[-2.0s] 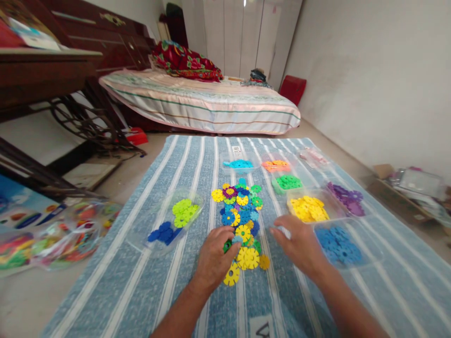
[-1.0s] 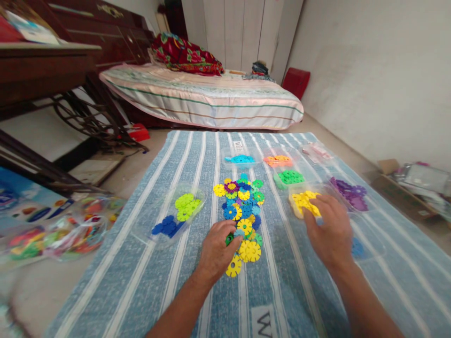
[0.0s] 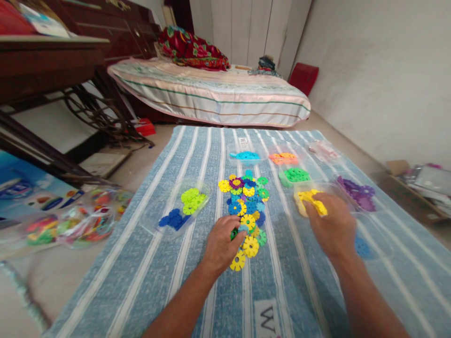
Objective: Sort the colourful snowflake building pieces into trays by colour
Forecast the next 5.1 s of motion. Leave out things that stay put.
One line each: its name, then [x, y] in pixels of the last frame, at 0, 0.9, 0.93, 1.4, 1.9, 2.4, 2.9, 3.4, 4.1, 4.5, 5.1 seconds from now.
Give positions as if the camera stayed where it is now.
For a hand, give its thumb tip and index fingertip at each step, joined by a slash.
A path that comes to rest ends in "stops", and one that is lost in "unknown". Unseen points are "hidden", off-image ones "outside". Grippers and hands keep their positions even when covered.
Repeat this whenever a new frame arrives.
yellow snowflake piece: [248, 222] [254, 218] [256, 216] hidden hidden hidden hidden hidden hidden hidden hidden
small yellow snowflake piece: hidden [255, 231] [255, 231] [255, 231] [261, 235] [267, 239] hidden hidden hidden hidden hidden
right hand: [302, 205]/[305, 205] [260, 216]/[257, 219] [263, 214]/[261, 217] [269, 229]/[267, 225] [253, 251]/[247, 248] [276, 233]/[274, 236] [260, 233]/[263, 235] [269, 229]/[270, 237] [254, 249]/[255, 252] [256, 254]/[252, 258] [285, 219]/[283, 216]

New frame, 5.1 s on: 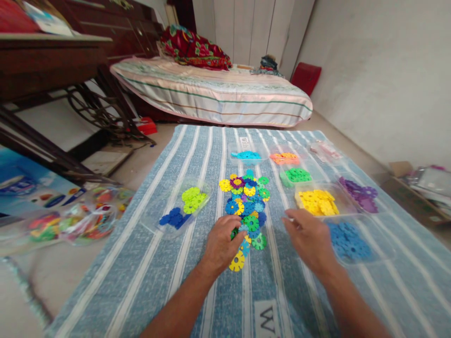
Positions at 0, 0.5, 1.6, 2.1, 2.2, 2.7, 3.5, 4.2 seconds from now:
green snowflake piece: [251, 223] [251, 223] [251, 223] [251, 223] [252, 225] [292, 171] hidden hidden
small green snowflake piece: hidden hidden hidden hidden hidden hidden [269, 226] [267, 166]
right hand: [286, 219]/[284, 216] [237, 262]/[236, 259] [297, 198]/[297, 196] [256, 227]/[253, 225] [256, 228]/[255, 229] [290, 180]/[290, 175] [272, 221]/[272, 228] [252, 233]/[254, 232]

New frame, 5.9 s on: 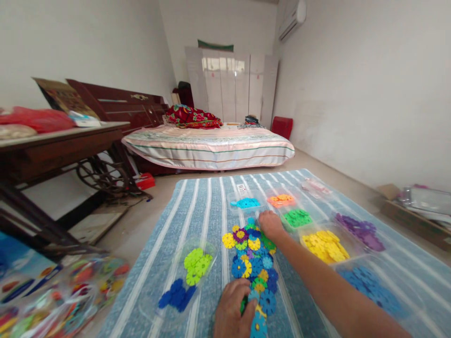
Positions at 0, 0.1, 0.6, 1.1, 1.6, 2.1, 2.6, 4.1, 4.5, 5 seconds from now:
dark blue snowflake piece: hidden hidden hidden [249, 250] [257, 250] [264, 249] [256, 258] [256, 271] [196, 274] hidden
left hand: [251, 299]/[252, 298] [251, 300]/[253, 298] [252, 298]/[253, 296] [251, 297]/[252, 292] [252, 293]/[255, 290] [252, 272]/[255, 270] [252, 266]/[251, 262] [251, 269]/[251, 274] [194, 275]/[195, 283] [169, 290]/[172, 290]

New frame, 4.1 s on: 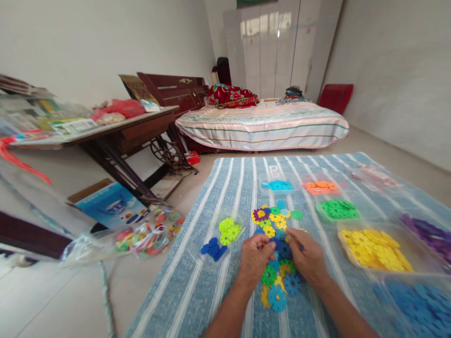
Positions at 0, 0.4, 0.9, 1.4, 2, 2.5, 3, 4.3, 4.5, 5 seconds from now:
dark blue snowflake piece: [279, 246] [226, 235] hidden hidden hidden hidden hidden hidden hidden hidden
dark blue snowflake piece: [265, 208] [265, 208] [265, 208] [268, 210] [267, 207] [220, 232] hidden hidden hidden hidden
left hand: [274, 244]/[273, 248] [224, 235]/[225, 241] [206, 241]/[208, 241] [263, 210]/[263, 212] [268, 207]/[264, 205] [214, 232]/[219, 235] unknown
right hand: [290, 238]/[284, 233] [301, 232]/[297, 227] [303, 228]/[299, 225] [305, 225]/[300, 222] [305, 225]/[299, 221] [304, 226]/[299, 223] [305, 226]/[300, 222] [306, 225]/[299, 222] [306, 226]/[299, 222] [302, 228]/[298, 226]

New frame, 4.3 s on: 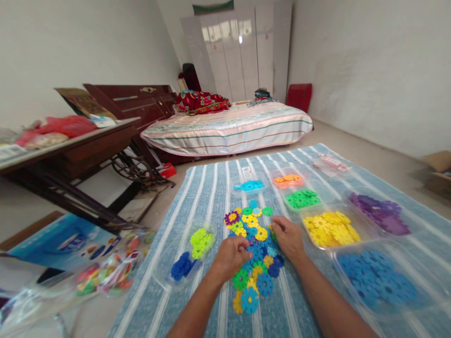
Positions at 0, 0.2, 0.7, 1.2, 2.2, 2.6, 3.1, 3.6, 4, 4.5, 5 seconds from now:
yellow snowflake piece: [261, 234] [261, 234] [261, 234] [262, 233] [263, 232] [313, 221] hidden hidden hidden hidden hidden
green snowflake piece: hidden hidden hidden hidden hidden [278, 239] [278, 239] [279, 232] [279, 227] [290, 225] [290, 225]
left hand: [250, 257]/[249, 254] [248, 249]/[248, 246] [247, 245]/[249, 237] [274, 238]/[278, 228] [242, 243]/[243, 233] [243, 244]/[245, 234] [242, 244]/[246, 234] [246, 243]/[246, 233] [250, 244]/[249, 233] [250, 242]/[246, 231] [243, 240]/[242, 230]
right hand: [274, 223]/[269, 221] [274, 224]/[270, 221] [272, 226]/[269, 225] [269, 227]/[268, 226] [266, 229]/[267, 233] [300, 214]/[305, 212] [274, 279]/[268, 258] [269, 241]/[266, 234] [264, 249]/[262, 240] [273, 239]/[271, 233] [281, 231]/[277, 231]

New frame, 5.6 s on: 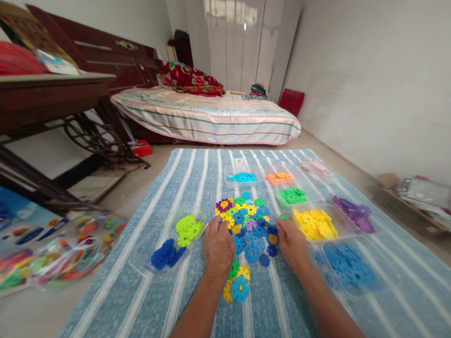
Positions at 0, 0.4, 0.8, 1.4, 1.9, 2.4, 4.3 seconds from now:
left hand: [225, 230]/[228, 222] [235, 232]/[237, 228] [235, 233]/[236, 225] [231, 228]/[234, 221] [231, 228]/[235, 221] [231, 229]/[234, 222] [224, 229]/[230, 219]
right hand: [280, 227]/[273, 222] [278, 232]/[273, 228] [265, 232]/[266, 229] [311, 221]/[310, 219] [284, 239]/[281, 246] [310, 225]/[306, 224] [283, 231]/[280, 234]

